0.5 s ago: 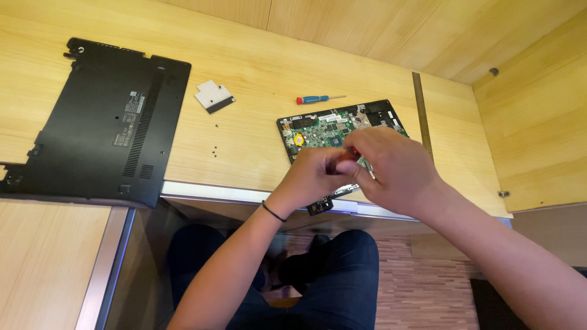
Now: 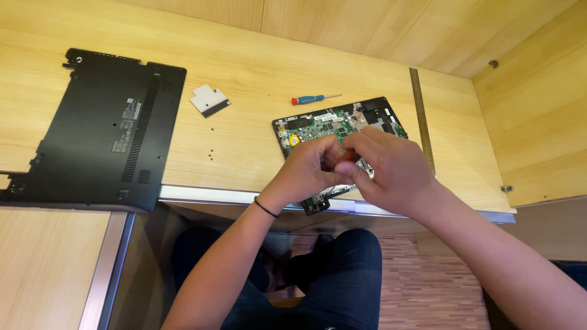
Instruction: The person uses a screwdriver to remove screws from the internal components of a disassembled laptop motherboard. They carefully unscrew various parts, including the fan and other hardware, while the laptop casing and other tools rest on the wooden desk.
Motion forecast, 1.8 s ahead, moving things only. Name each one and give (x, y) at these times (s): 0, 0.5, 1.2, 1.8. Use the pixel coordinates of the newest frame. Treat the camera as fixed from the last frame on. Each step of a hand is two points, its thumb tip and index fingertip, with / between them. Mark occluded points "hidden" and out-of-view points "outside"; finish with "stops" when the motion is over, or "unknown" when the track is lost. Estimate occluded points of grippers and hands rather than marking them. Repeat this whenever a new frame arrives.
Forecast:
screwdriver with translucent red handle: (344, 159) (345, 160) (354, 165) (376, 185)
left hand: (352, 180)/(340, 166) (355, 179)/(342, 165) (357, 179)/(349, 169) (319, 184)/(325, 179)
right hand: (341, 164)/(343, 154) (350, 156)/(344, 155) (339, 171)/(349, 162) (396, 179)/(394, 180)

